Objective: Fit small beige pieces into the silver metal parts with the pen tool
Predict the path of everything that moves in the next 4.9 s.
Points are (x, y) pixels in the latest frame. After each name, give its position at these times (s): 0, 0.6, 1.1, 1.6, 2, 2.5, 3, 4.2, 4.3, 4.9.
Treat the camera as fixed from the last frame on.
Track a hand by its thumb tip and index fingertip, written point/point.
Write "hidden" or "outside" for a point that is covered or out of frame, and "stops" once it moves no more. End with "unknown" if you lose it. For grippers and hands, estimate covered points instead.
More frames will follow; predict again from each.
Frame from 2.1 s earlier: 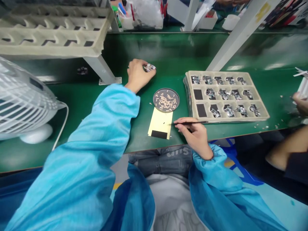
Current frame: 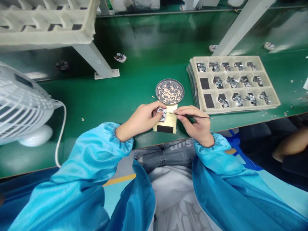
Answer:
black pen tool: (192, 115) (192, 115) (191, 112) (198, 115) (229, 72) (223, 72) (179, 102) stops
small white housing: (162, 114) (162, 114) (162, 115) (161, 111) (158, 110) (159, 110) (158, 104) (162, 104) (162, 103) (164, 108)
silver metal part: (218, 82) (218, 82) (218, 82) (218, 82) (219, 81) (220, 77) (168, 104) (163, 105) (164, 104) (163, 108)
left hand: (162, 113)/(166, 109) (164, 113)/(167, 109) (163, 110)/(168, 108) (162, 106)/(164, 104) (166, 110)/(163, 104) (165, 104)/(162, 105) (157, 101)/(160, 97) (164, 110)/(165, 95) (163, 110)/(166, 96) (165, 115)/(170, 99)
right hand: (179, 117)/(177, 115) (176, 118)/(175, 114) (176, 116)/(174, 115) (189, 121)/(185, 124) (221, 78)/(226, 80) (218, 83)/(220, 78) (166, 110)/(169, 107) (167, 103)/(169, 113) (167, 103)/(169, 113) unknown

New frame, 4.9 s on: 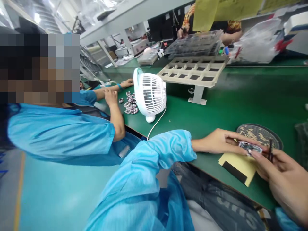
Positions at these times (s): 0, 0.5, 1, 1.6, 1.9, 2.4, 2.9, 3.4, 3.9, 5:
black pen tool: (272, 151) (270, 152) (274, 150) (280, 147) (266, 148) (270, 138) (261, 144) (278, 142) (285, 151) (291, 174)
small white housing: (250, 148) (250, 148) (248, 147) (252, 147) (249, 144) (246, 142) (246, 142) (245, 142) (245, 136) (239, 97)
small white housing: outside outside outside outside outside outside outside outside outside (271, 131)
silver metal part: (251, 148) (250, 148) (248, 147) (250, 147) (247, 144) (244, 142) (245, 142) (244, 142) (244, 135) (240, 97)
left hand: (253, 156)/(262, 145) (252, 154)/(255, 142) (255, 153)/(252, 142) (242, 146)/(249, 142) (240, 144)/(250, 142) (239, 143)/(245, 139) (239, 142)/(246, 139) (239, 142)/(244, 138) (241, 135)/(244, 132) (259, 128)/(257, 123)

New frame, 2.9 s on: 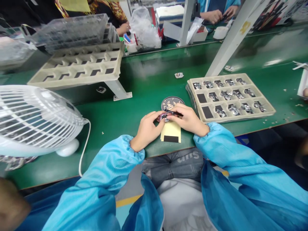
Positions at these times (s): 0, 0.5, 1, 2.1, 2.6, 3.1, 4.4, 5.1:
black pen tool: (173, 113) (179, 106) (183, 110) (190, 122) (179, 125) (184, 124) (184, 126) (187, 128)
small white housing: (164, 117) (165, 118) (165, 112) (133, 89) stops
small white housing: (179, 75) (179, 75) (179, 75) (168, 103) (159, 135) (165, 138) stops
silver metal part: (164, 117) (165, 118) (165, 112) (133, 88) stops
left hand: (164, 119)/(167, 114) (164, 118)/(166, 113) (162, 113)/(164, 109) (168, 102)/(167, 98) (163, 136)/(165, 133) (166, 136)/(170, 134) stops
right hand: (168, 117)/(169, 115) (174, 108)/(173, 108) (176, 112)/(176, 113) (182, 129)/(182, 126) (170, 131)/(172, 128) (175, 129)/(177, 128) (175, 132)/(177, 130) (175, 133)/(176, 131)

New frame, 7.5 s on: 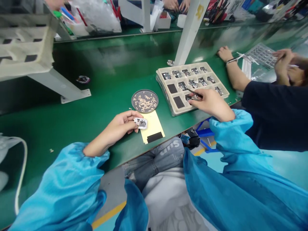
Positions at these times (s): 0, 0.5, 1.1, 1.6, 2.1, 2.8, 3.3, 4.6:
black pen tool: (195, 94) (178, 101) (151, 112) (153, 110) (156, 109) (153, 109) (156, 114) (149, 100)
small white housing: (141, 123) (135, 120) (135, 118) (138, 117) (138, 116) (139, 115) (138, 118) (127, 111)
silver metal part: (191, 98) (172, 105) (141, 117) (142, 116) (142, 116) (141, 115) (141, 118) (128, 111)
left hand: (140, 126)/(143, 119) (143, 119)/(141, 113) (134, 112)/(140, 109) (144, 122)/(144, 108) (145, 122)/(143, 108) (145, 119)/(144, 109) (144, 120)/(142, 115) (129, 113)/(131, 107)

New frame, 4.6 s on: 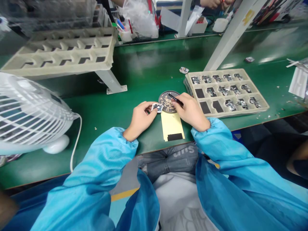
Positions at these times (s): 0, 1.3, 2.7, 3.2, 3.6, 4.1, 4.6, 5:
black pen tool: (176, 100) (202, 122) (188, 121) (191, 119) (191, 120) (230, 83) (219, 85) (190, 109)
small white housing: (157, 107) (129, 78) stops
small white housing: (184, 70) (181, 79) (164, 123) (165, 123) (165, 122) (175, 118) (166, 116) (165, 118)
silver metal part: (157, 107) (129, 77) stops
silver metal part: (211, 92) (211, 92) (211, 92) (211, 92) (211, 92) (211, 92) (212, 90) (184, 111)
left hand: (157, 109)/(159, 105) (176, 87)/(168, 80) (167, 123)/(168, 121) (168, 122)/(168, 120) (168, 121)/(170, 119) (167, 113)/(168, 114) (163, 119)/(167, 107) (168, 114)/(163, 114)
right hand: (173, 101)/(172, 101) (190, 126)/(190, 124) (176, 123)/(175, 121) (177, 124)/(177, 121) (177, 125)/(178, 124) (220, 87)/(220, 87) (212, 94)/(216, 91) (185, 110)/(190, 109)

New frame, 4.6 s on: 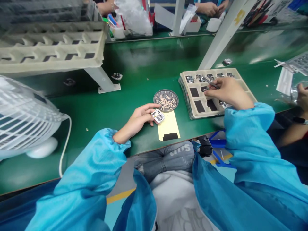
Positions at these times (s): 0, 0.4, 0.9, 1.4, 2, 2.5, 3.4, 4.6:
black pen tool: (212, 84) (184, 108) (172, 111) (172, 107) (175, 110) (174, 110) (177, 113) (167, 114)
silver metal part: (205, 89) (178, 110) (162, 115) (162, 113) (162, 113) (162, 115) (164, 116) (159, 116)
left hand: (157, 119)/(161, 106) (162, 114)/(157, 114) (158, 108)/(161, 108) (164, 119)/(164, 107) (163, 117)/(163, 107) (166, 121)/(162, 111) (166, 118)/(164, 114) (158, 116)/(163, 113)
right hand: (206, 93)/(209, 90) (179, 110)/(185, 108) (163, 117)/(169, 123) (165, 113)/(170, 121) (164, 114)/(171, 118) (162, 118)/(167, 113) (163, 119)/(167, 116) (164, 116)/(162, 115)

